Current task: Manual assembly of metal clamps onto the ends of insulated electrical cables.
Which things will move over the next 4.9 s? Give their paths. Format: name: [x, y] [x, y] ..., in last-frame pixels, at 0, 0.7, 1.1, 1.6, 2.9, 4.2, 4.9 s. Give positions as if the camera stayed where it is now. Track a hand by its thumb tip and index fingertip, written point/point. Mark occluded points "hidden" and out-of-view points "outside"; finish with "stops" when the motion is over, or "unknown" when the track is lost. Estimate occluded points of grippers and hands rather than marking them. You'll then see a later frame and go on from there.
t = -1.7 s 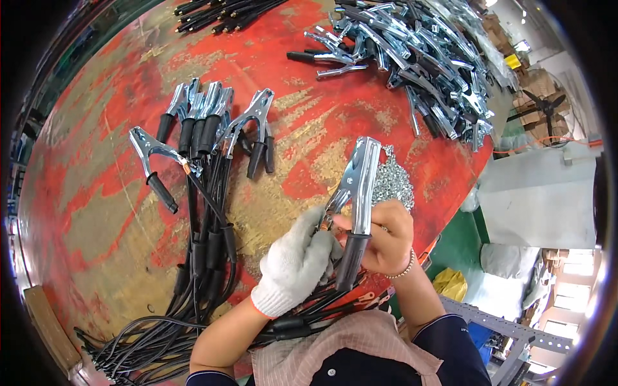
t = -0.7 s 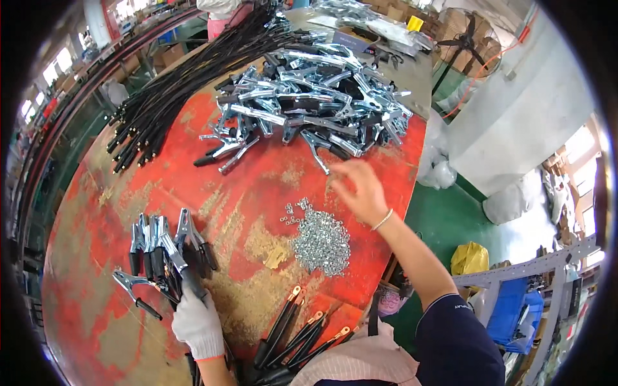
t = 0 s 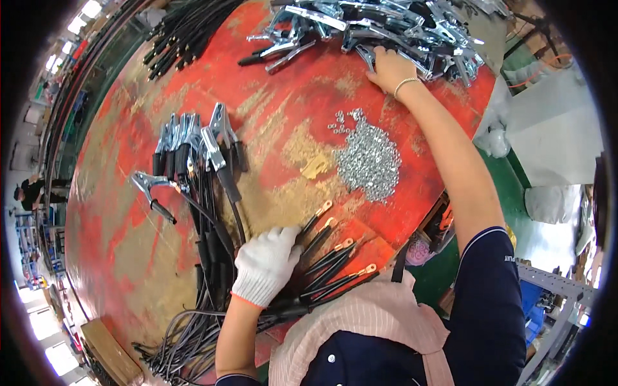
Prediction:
metal clamp with black grip: [369, 56] [428, 154] [354, 176] [344, 194] [342, 194] [330, 184] [351, 185]
black cable with copper lug: [295, 238] [269, 228] [287, 233] [292, 245] [300, 241] hidden hidden
left hand: [296, 247]/[291, 235] [287, 209]/[296, 212] [306, 223]/[312, 223] [311, 228]/[315, 237] [309, 220]/[316, 211] [307, 211]/[309, 202] [308, 215]/[306, 186]
right hand: [369, 73]/[378, 54] [448, 108]/[427, 108] [387, 150]/[363, 138] [382, 177]/[359, 154] [369, 170]/[349, 149] [321, 185]/[311, 182] [344, 202]/[336, 200]

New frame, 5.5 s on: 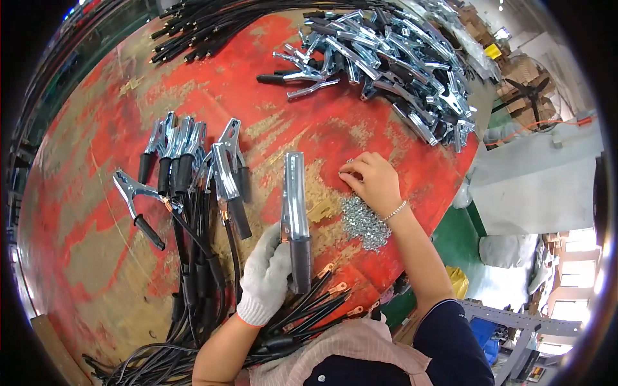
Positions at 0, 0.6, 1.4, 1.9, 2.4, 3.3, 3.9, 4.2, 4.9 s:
metal clamp with black grip: [295, 212] [323, 209] [327, 210] [326, 211] [329, 212] [287, 215] [194, 191] [213, 182] [213, 182]
metal clamp with black grip: hidden hidden hidden hidden hidden hidden [454, 130] [458, 126] [473, 166]
black cable with copper lug: [276, 275] [292, 270] [294, 270] [294, 270] [295, 271] [261, 276] [213, 273] [213, 243] [213, 243]
small steel nut: [342, 174] [305, 236] [299, 234] [297, 236] hidden hidden hidden hidden hidden
left hand: [286, 242]/[290, 225] [297, 248]/[296, 222] [300, 248]/[299, 225] [300, 250]/[300, 227] [300, 252]/[301, 227] [271, 251]/[267, 230] [202, 247]/[183, 234] [237, 269]/[216, 250] [305, 278]/[295, 269]
right hand: [346, 176]/[347, 171] [313, 236]/[312, 229] [306, 237]/[308, 228] [303, 239]/[305, 227] [316, 249]/[312, 236] [331, 237]/[334, 232] [447, 132]/[454, 117] [452, 128]/[454, 117] [476, 160]/[470, 157]

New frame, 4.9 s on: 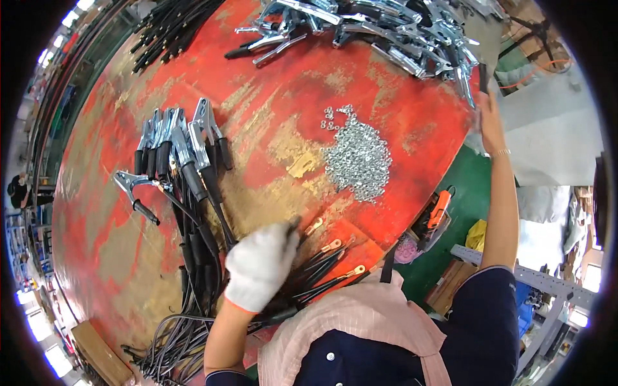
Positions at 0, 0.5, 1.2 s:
metal clamp with black grip: [482, 101] [405, 167] [362, 208]
black cable with copper lug: [293, 246] [252, 209] [277, 242]
left hand: [293, 238]/[283, 230] [266, 201]/[277, 206] [302, 239]/[303, 236]
right hand: [482, 93]/[477, 92] [421, 192]/[418, 170] [373, 224]/[378, 169]

